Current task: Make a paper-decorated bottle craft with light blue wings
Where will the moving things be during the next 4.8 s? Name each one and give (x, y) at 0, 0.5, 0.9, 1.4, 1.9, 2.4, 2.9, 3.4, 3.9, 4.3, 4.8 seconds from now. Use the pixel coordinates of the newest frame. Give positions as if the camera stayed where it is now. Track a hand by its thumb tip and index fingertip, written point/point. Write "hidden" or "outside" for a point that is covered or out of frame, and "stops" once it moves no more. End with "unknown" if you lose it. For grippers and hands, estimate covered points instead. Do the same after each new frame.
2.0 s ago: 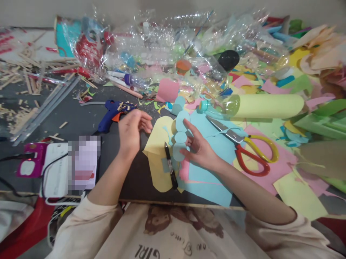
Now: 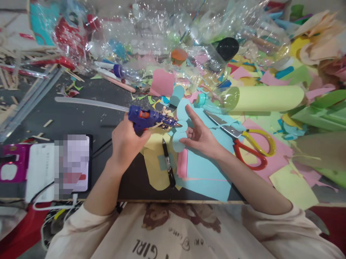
left hand: (142, 130)/(136, 119) (143, 130)/(138, 122) (144, 128)/(139, 124) (142, 131)/(139, 129) (139, 129)/(137, 129) (139, 127)/(134, 129) (139, 128)/(135, 130) (140, 130)/(136, 133) (139, 129)/(135, 132) (139, 128)/(136, 130) (139, 127)/(137, 125)
right hand: (177, 140)/(184, 102) (177, 140)/(182, 103) (178, 139)/(184, 102) (178, 139)/(183, 102) (178, 139)/(183, 103) (177, 142)/(180, 105) (177, 144)/(179, 107) (177, 144)/(179, 106) (177, 143)/(179, 106) (177, 144)/(178, 107) (178, 141)/(184, 103)

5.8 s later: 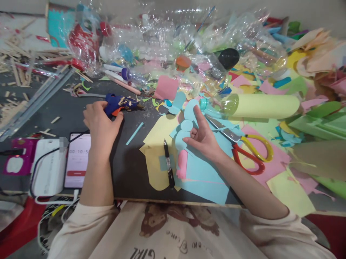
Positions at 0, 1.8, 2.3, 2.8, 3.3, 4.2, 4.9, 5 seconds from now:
light blue rounded paper cutout: (187, 125) (168, 119) (170, 121) (172, 122) (174, 114) stops
plastic bottle wrapped in yellow paper: (253, 106) (227, 130) (217, 132) (214, 135) (216, 130) (218, 127) stops
left hand: (120, 112)/(110, 106) (171, 132)/(170, 113) (173, 135)/(175, 115) (171, 135)/(178, 118) (169, 135)/(174, 111) (165, 134)/(174, 112) stops
right hand: (183, 138)/(195, 104) (218, 137)/(211, 119) (206, 139)/(202, 127) (204, 141)/(200, 130) (204, 135)/(202, 123) (203, 134)/(203, 118) stops

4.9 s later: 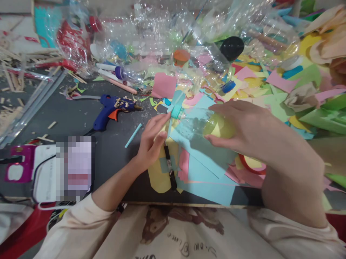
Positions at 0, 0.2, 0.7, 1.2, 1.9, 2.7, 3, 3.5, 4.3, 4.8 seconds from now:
light blue rounded paper cutout: (173, 112) (173, 113) (172, 113) (165, 120) (160, 126) (153, 135) (154, 131) (160, 121) (176, 140) (186, 163)
plastic bottle wrapped in yellow paper: (221, 126) (220, 127) (218, 128) (212, 131) (207, 135) (199, 141) (198, 139) (207, 133) (230, 131) (205, 115)
right hand: (204, 135)/(207, 117) (203, 135)/(206, 117) (202, 137)/(202, 118) (199, 138)/(198, 117) (191, 145)/(192, 126) (185, 150)/(186, 134) (184, 148)/(184, 130) (193, 139)/(192, 121) (212, 138)/(198, 128) (219, 133)/(185, 138)

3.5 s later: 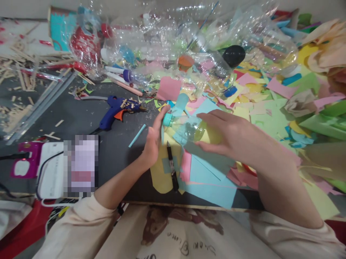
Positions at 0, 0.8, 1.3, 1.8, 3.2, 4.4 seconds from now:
light blue rounded paper cutout: (164, 121) (178, 140) (188, 162) (184, 161) (228, 176) (246, 139)
plastic bottle wrapped in yellow paper: (210, 133) (231, 132) (208, 116) (206, 115) (223, 124) (260, 90)
yellow rounded paper wing: hidden (164, 126) (164, 126) (164, 126) (164, 126) (188, 147)
left hand: (145, 127)/(169, 106) (157, 127)/(168, 112) (181, 142)/(189, 137) (177, 143)/(187, 135) (166, 131)/(159, 128) (189, 145)/(179, 150)
right hand: (195, 140)/(194, 122) (214, 139)/(201, 129) (221, 135)/(188, 139) (219, 131)/(216, 123) (214, 133)/(226, 103) (173, 155)/(173, 150)

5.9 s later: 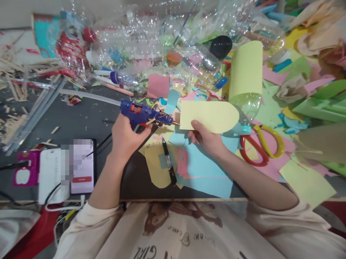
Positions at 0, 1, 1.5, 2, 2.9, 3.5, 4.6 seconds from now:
blue hot glue gun: (139, 113) (142, 115) (140, 113) (136, 110) (133, 109) (124, 105) (100, 109)
yellow rounded paper wing: (209, 116) (208, 117) (206, 119) (204, 121) (203, 122) (203, 122) (206, 120)
thin light blue paper strip: (130, 137) (130, 137) (130, 137) (130, 137) (130, 137) (130, 137) (164, 123)
left hand: (147, 125)/(140, 115) (141, 126)/(139, 117) (138, 125)/(135, 118) (136, 122)/(132, 116) (134, 120)/(130, 111) (129, 117)/(119, 108) (166, 121)/(160, 126)
right hand: (192, 119)/(190, 135) (191, 120)/(189, 137) (189, 122)/(189, 138) (187, 125)/(188, 141) (186, 127)/(188, 142) (186, 128)/(188, 142) (189, 124)/(188, 141)

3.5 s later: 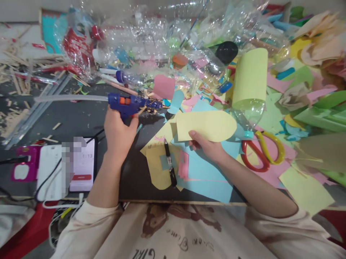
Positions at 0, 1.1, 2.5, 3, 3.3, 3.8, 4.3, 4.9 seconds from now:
blue hot glue gun: (128, 104) (104, 107) stops
thin light blue paper strip: (139, 129) (168, 124) (175, 125) (175, 126) (175, 126) (176, 125) (179, 122) (176, 126)
left hand: (132, 117)/(123, 107) (169, 122)/(163, 126) (179, 123)/(174, 119) (178, 124)/(178, 113) (177, 125)/(178, 110) (178, 124)/(177, 114) (183, 127)/(172, 134) (183, 129)/(174, 129)

